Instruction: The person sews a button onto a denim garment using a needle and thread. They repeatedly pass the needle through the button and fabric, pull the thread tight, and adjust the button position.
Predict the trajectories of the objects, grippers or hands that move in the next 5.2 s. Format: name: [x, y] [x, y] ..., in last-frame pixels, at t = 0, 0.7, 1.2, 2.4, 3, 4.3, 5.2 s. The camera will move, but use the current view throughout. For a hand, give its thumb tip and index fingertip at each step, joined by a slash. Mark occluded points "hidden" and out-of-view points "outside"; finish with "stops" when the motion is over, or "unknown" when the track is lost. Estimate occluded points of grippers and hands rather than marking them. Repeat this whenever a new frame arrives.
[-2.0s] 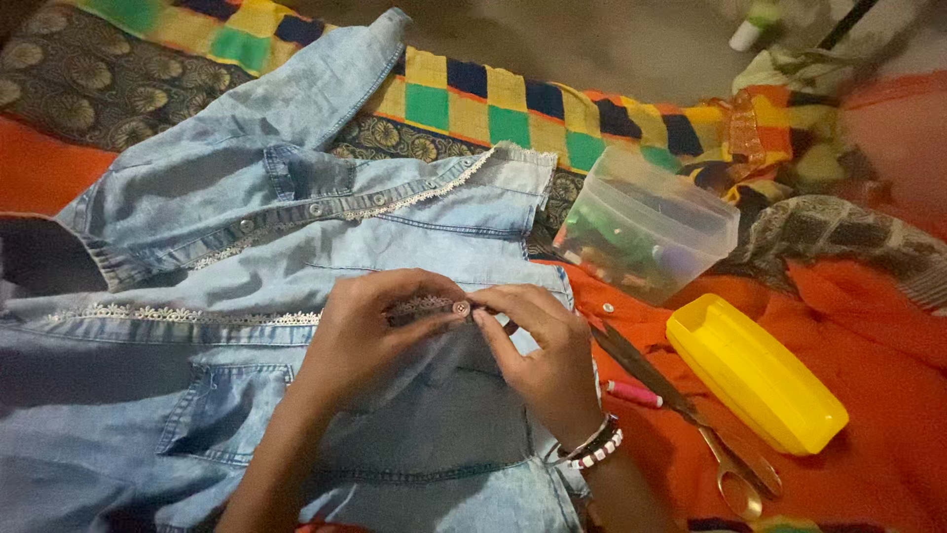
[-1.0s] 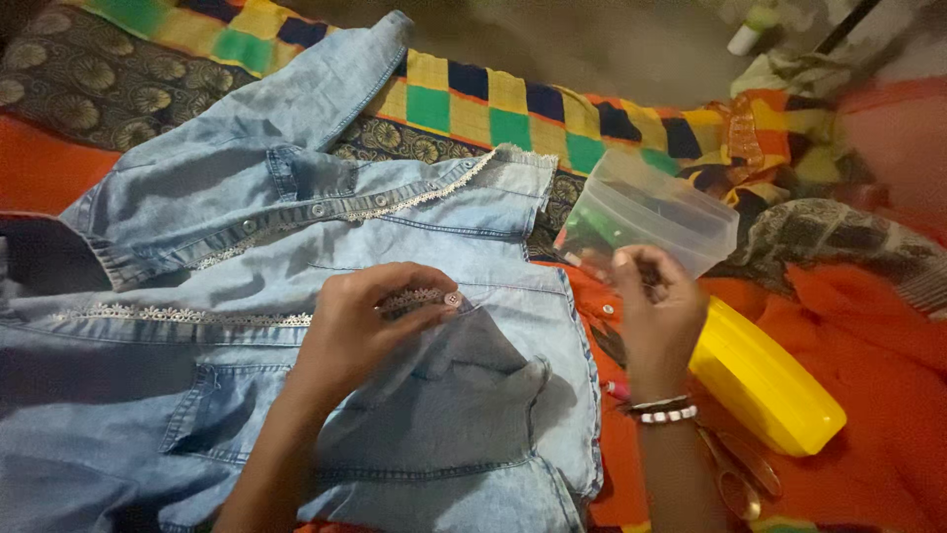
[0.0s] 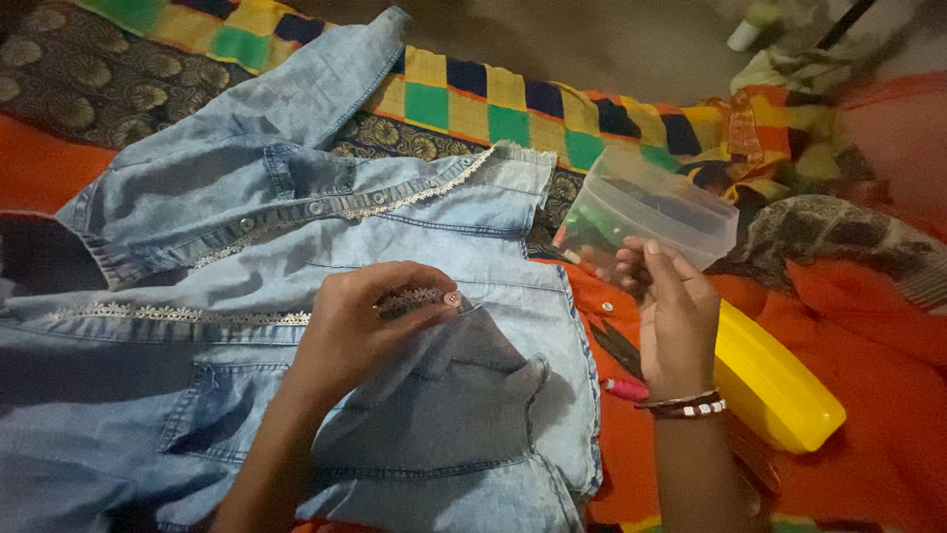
small white button: [451, 299] [456, 301] [460, 304] [453, 300] [466, 313] [459, 307] [459, 306]
sewing needle with pink thread: [639, 250] [589, 260] [479, 306] [572, 255] [479, 311] [531, 271] [498, 298]
left hand: [447, 312]/[444, 289] [453, 317]/[447, 294] [454, 319]/[453, 296] [449, 313]/[444, 290] [457, 330]/[461, 300] [455, 322]/[453, 297] [457, 322]/[454, 296]
right hand: [654, 248]/[632, 245] [606, 258]/[590, 249] [484, 318]/[484, 298] [585, 258]/[584, 254] [486, 323]/[481, 303] [537, 281]/[537, 267] [504, 302]/[506, 291]

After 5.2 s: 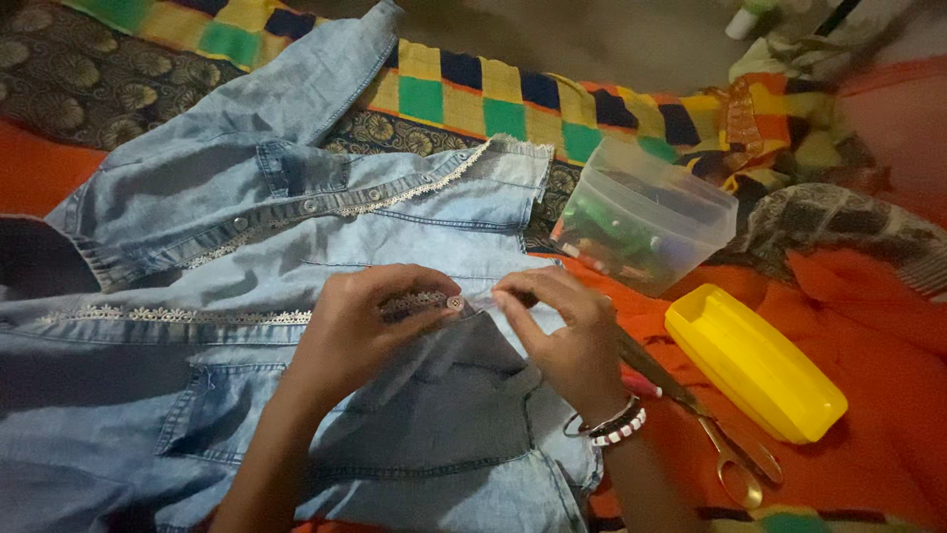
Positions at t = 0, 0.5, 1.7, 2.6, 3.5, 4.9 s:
sewing needle with pink thread: [494, 293] [560, 256] [503, 291] [550, 269] [495, 291] [467, 302]
right hand: [499, 297]/[502, 287] [563, 263]/[568, 254] [506, 295]/[510, 289] [549, 275]/[557, 268] [499, 302]/[504, 288] [479, 320]/[480, 317]

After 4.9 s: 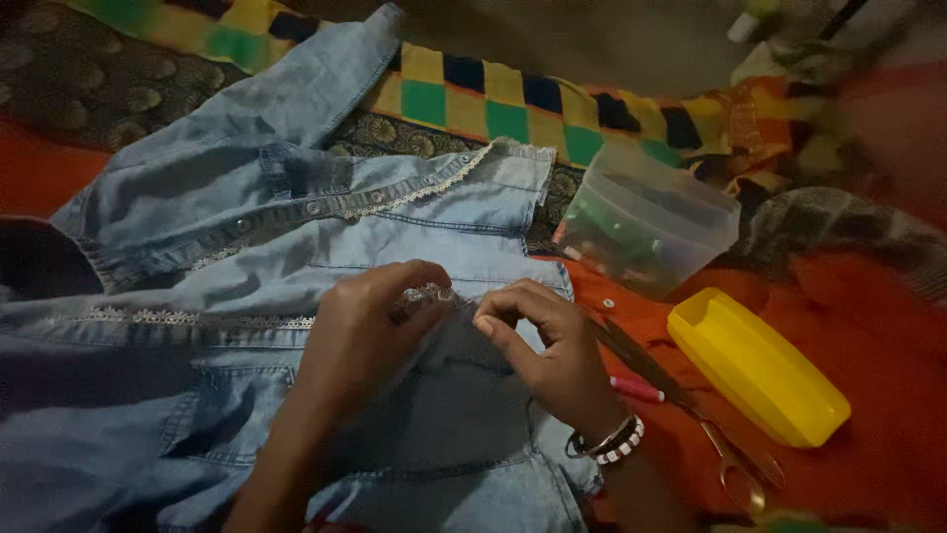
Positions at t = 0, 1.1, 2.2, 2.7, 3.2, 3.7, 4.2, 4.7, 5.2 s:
sewing needle with pink thread: [471, 305] [459, 322] [465, 306] [490, 308] [475, 303] [461, 313] [465, 309] [470, 301] [460, 304]
right hand: [482, 324]/[483, 320] [461, 340]/[462, 331] [473, 325]/[470, 311] [500, 304]/[487, 293] [485, 313]/[485, 275] [462, 335]/[468, 311] [467, 329]/[468, 311] [483, 307]/[482, 298] [467, 319]/[468, 304]

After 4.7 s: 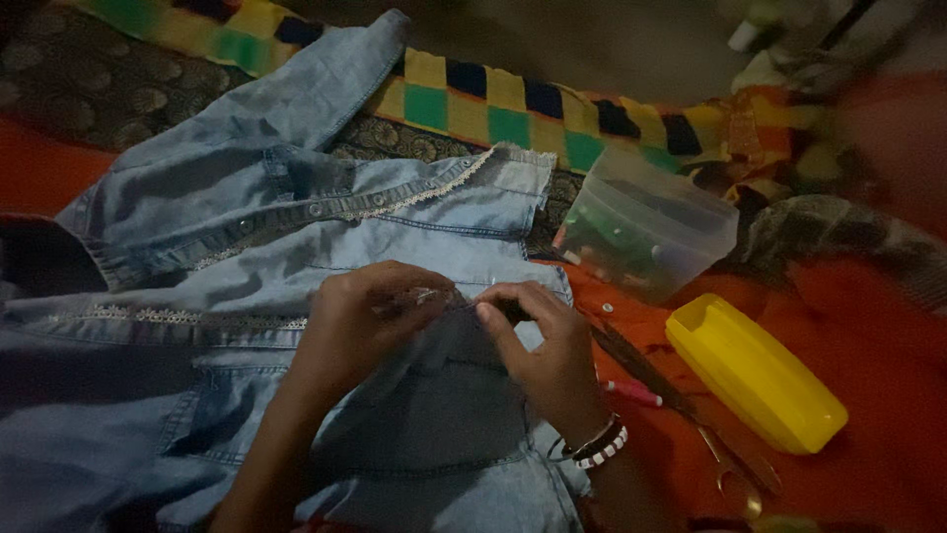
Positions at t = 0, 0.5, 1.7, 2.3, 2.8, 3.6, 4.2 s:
sewing needle with pink thread: [471, 303] [460, 307] hidden [421, 298] [412, 299] stops
left hand: [438, 311]/[440, 284] [442, 308]/[444, 286] [447, 312]/[449, 292] [449, 308]/[428, 264] [438, 306]/[411, 271] [439, 310]/[431, 300] [436, 313]/[423, 295]
right hand: [484, 309]/[482, 301] [467, 321]/[468, 307] [468, 336]/[470, 319] [471, 334]/[467, 330] [470, 332]/[468, 323] [460, 339]/[460, 332] [461, 341]/[461, 339]

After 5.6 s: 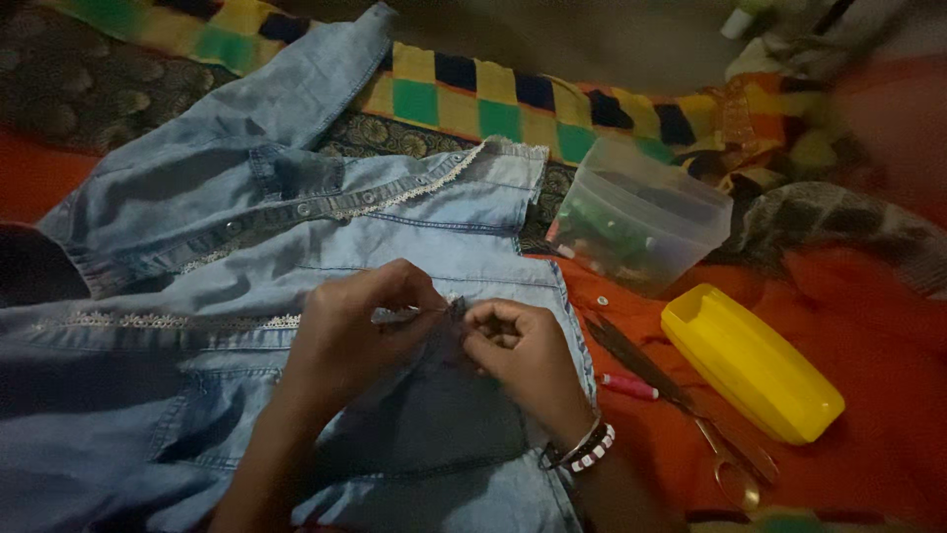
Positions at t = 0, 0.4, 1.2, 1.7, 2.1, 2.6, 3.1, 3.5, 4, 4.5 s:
sewing needle with pink thread: [422, 309] [426, 313] [432, 311] [444, 309] [454, 314] [468, 317] [516, 280] [533, 265] [603, 252] [488, 310]
left hand: [437, 315]/[427, 303] [443, 327]/[428, 305] [439, 326]/[427, 307] [437, 325]/[444, 309] [444, 328]/[450, 311] [438, 333]/[452, 316] [454, 339]/[459, 325] [447, 336]/[455, 320] [443, 353]/[457, 336] [440, 353]/[444, 345]
right hand: [465, 339]/[462, 328] [463, 326]/[463, 313] [466, 333]/[470, 301] [465, 327]/[473, 309] [491, 294]/[474, 296] [481, 308]/[472, 307] [526, 271]/[518, 272] [544, 264]/[536, 263] [613, 252]/[622, 245] [498, 310]/[482, 301]

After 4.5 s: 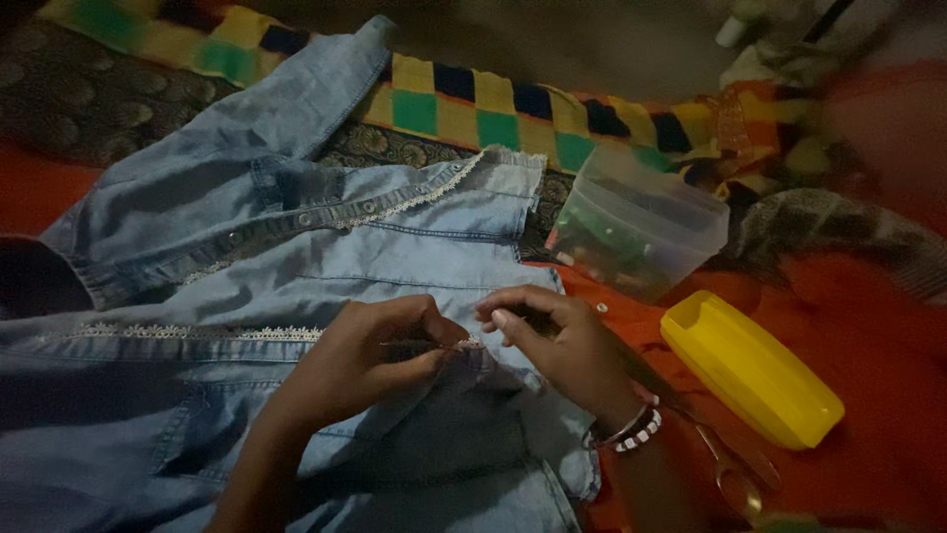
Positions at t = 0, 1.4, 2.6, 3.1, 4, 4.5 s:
sewing needle with pink thread: [490, 318] [669, 248] [477, 322] [519, 298] [484, 327] [509, 306]
left hand: [443, 361]/[446, 353] [434, 361]/[436, 355] [432, 351]/[429, 344] [431, 351]/[433, 345] [436, 355]/[440, 344] [436, 360]/[437, 352]
right hand: [500, 318]/[484, 308] [678, 247]/[676, 250] [486, 330]/[475, 314] [523, 305]/[519, 296] [492, 329]/[488, 319] [512, 312]/[509, 305]

